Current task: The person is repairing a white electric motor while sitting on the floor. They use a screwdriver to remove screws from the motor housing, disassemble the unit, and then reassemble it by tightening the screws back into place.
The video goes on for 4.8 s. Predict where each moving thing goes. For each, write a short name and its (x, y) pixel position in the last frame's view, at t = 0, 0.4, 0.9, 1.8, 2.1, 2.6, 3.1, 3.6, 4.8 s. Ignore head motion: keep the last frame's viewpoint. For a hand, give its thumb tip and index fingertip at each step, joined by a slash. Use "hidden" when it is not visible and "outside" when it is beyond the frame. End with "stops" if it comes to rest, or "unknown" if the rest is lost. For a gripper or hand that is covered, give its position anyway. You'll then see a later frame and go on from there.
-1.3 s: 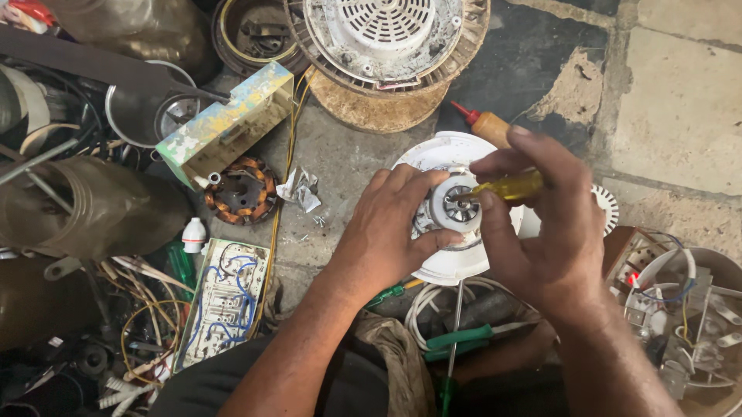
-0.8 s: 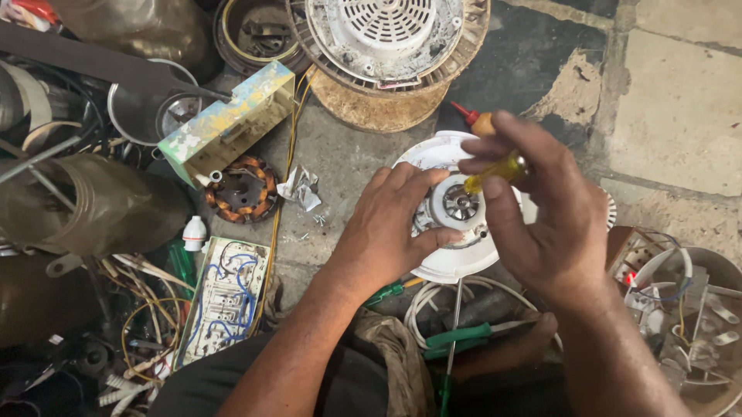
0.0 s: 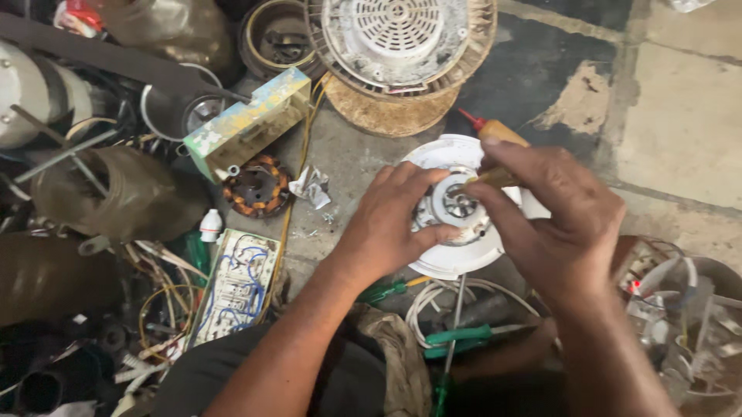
yellow-handled screwdriver: (489, 181) (492, 182) (484, 178) (554, 219) (546, 219) (547, 217) (549, 212) (537, 232) (539, 239)
left hand: (454, 238)/(447, 171) (456, 239)/(446, 172) (451, 234)/(445, 168) (455, 233)/(454, 169) (460, 230)/(458, 166) (459, 230)/(457, 167) (458, 228)/(458, 167) (473, 230)/(469, 179) (460, 209)/(474, 196)
right hand: (480, 192)/(492, 140) (478, 187)/(491, 135) (479, 187)/(488, 135) (566, 221)/(606, 201) (555, 225)/(589, 195) (571, 221)/(590, 198) (564, 217)/(576, 195) (556, 247)/(569, 235) (560, 256)/(578, 250)

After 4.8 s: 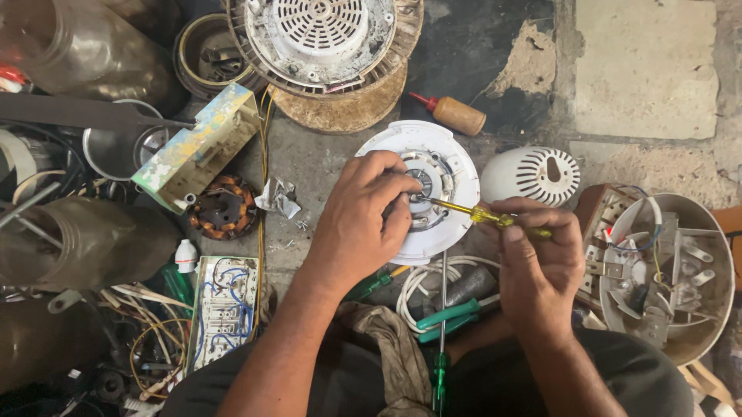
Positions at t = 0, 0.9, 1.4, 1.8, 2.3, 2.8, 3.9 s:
yellow-handled screwdriver: (489, 217) (476, 214) (483, 208) (489, 218) (499, 215) (501, 207) (463, 231)
left hand: (403, 203)/(413, 187) (407, 213)/(411, 190) (413, 216)/(410, 190) (422, 217)/(417, 204) (414, 216)/(409, 180) (409, 215)/(405, 178) (411, 219)/(406, 188)
right hand: (512, 229)/(527, 220) (505, 235)/(504, 221) (522, 230)/(514, 213) (516, 233)/(525, 229) (525, 227)/(541, 216) (526, 226)/(550, 204) (482, 248)/(489, 238)

